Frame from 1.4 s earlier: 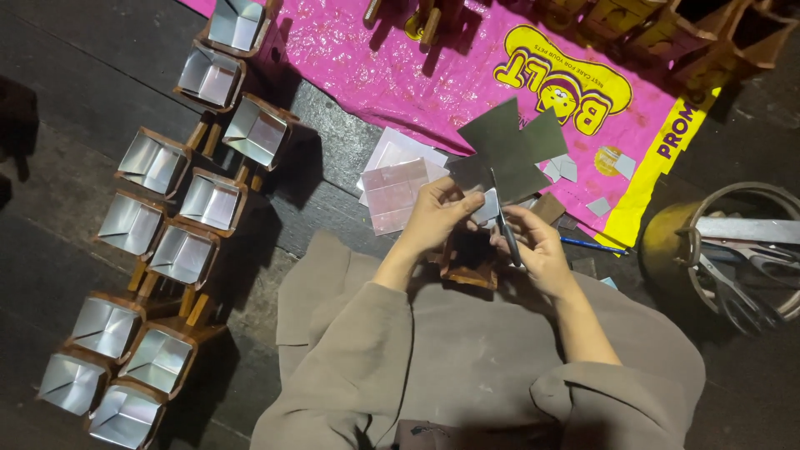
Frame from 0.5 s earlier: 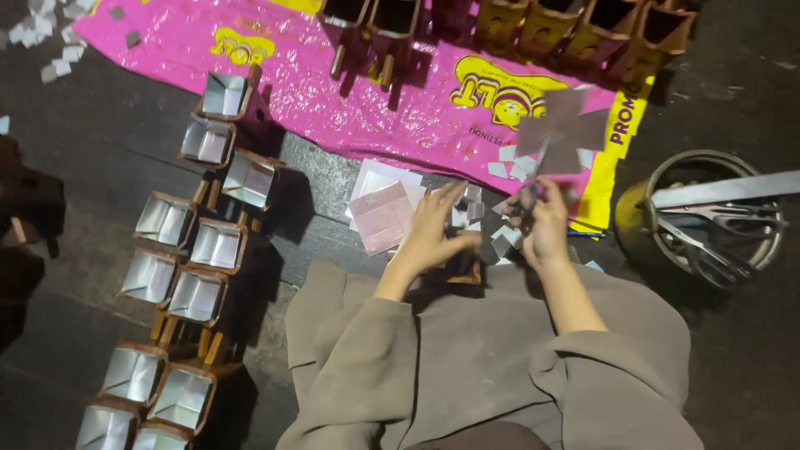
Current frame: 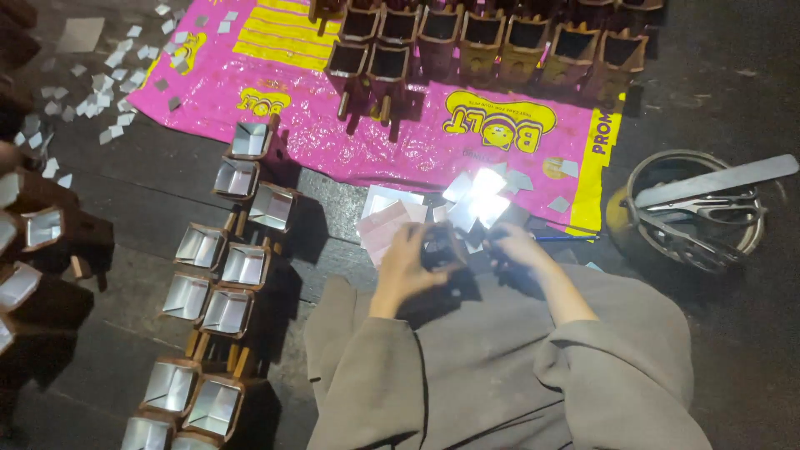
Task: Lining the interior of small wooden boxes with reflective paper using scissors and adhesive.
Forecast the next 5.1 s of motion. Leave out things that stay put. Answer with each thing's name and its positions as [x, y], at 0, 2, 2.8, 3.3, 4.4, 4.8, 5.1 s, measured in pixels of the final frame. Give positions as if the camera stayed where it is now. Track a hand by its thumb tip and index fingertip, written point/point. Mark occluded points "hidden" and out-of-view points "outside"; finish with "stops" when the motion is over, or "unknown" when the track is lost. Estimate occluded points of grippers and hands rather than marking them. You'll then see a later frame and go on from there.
notched reflective paper sheet: [476, 200] [433, 292] [445, 233] [447, 229] [458, 241] stops
small wooden box with peg: [441, 247] [374, 224] stops
small brown square template: hidden [503, 219] [501, 219] [485, 212] hidden hidden hidden
left hand: [446, 282]/[433, 225] outside [442, 270]/[427, 239] [454, 263]/[432, 237] [453, 266]/[443, 236] stops
right hand: [492, 251]/[484, 238] [495, 240]/[519, 219] [498, 233]/[510, 211] [492, 209]/[496, 207] [475, 233]/[471, 232] stops

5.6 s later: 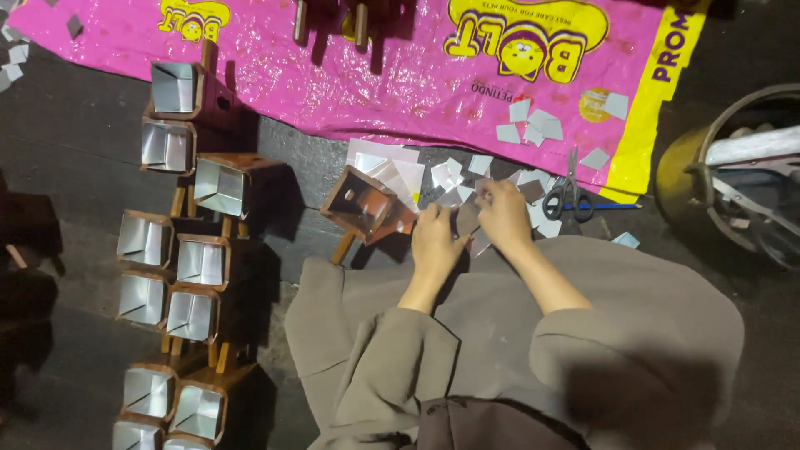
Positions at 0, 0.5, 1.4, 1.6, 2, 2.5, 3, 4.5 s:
notched reflective paper sheet: [466, 217] [463, 229] [459, 233] [450, 220] [466, 211] [461, 218] [466, 220] [463, 206]
small brown square template: hidden [462, 205] [484, 189] [484, 189] [484, 189] [484, 189] [496, 190] [490, 181]
left hand: [467, 241]/[455, 212] [456, 229]/[450, 197] [447, 221]/[433, 197] [431, 210]/[423, 195] [448, 226]/[424, 206] [443, 228]/[431, 206] [445, 234]/[435, 209] [461, 230]/[452, 203]
right hand: [480, 203]/[481, 196] [462, 223]/[467, 192] [507, 220]/[515, 187] [545, 227]/[562, 189] [578, 225]/[601, 190] [599, 216]/[624, 200] [501, 216]/[511, 195] [483, 194]/[478, 185]

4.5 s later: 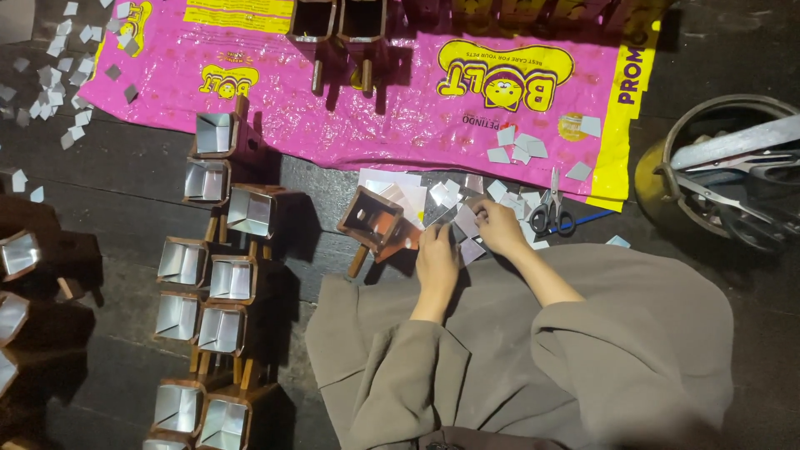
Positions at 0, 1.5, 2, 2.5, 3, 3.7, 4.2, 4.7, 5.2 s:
left hand: [458, 251]/[449, 227] [425, 230]/[424, 234] [460, 251]/[448, 231] [463, 251]/[455, 228] [464, 250]/[456, 228] [462, 244]/[458, 230] [461, 242]/[448, 227] [441, 241]/[435, 222] [446, 235]/[417, 218]
right hand: [478, 221]/[474, 213] [481, 227]/[486, 217] [478, 219]/[475, 205] [477, 219]/[473, 205] [477, 219]/[472, 206] [468, 238]/[462, 226] [473, 229]/[484, 226] [485, 222]/[486, 209] [478, 219]/[480, 208]

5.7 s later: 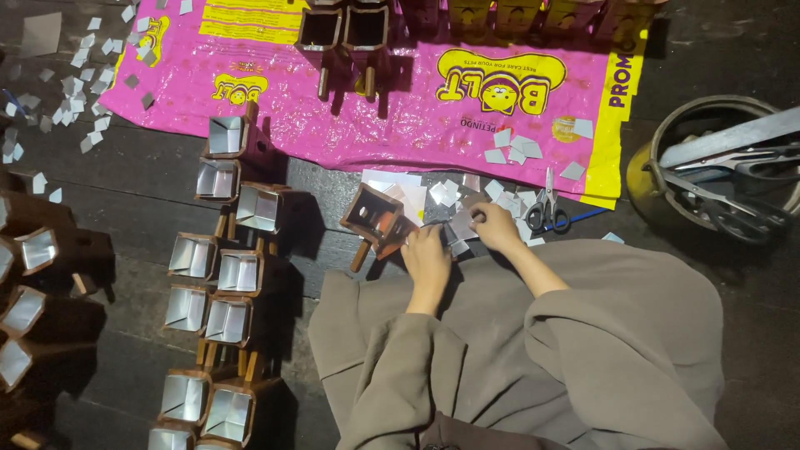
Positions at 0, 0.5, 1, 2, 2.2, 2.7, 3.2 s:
notched reflective paper sheet: [455, 230] [456, 230] [446, 230] [453, 231] [438, 224] [364, 221] [365, 219]
left hand: [446, 250]/[441, 228] [450, 250]/[446, 226] [445, 245]/[447, 229] [439, 249]/[434, 233] [424, 246]/[417, 235] [360, 243]/[354, 240] [356, 238]/[350, 236]
right hand: [474, 226]/[472, 216] [474, 225]/[472, 214] [458, 238]/[450, 230] [478, 224]/[475, 216] [465, 213]/[463, 207] [377, 201]/[373, 198] [382, 208]/[381, 198]

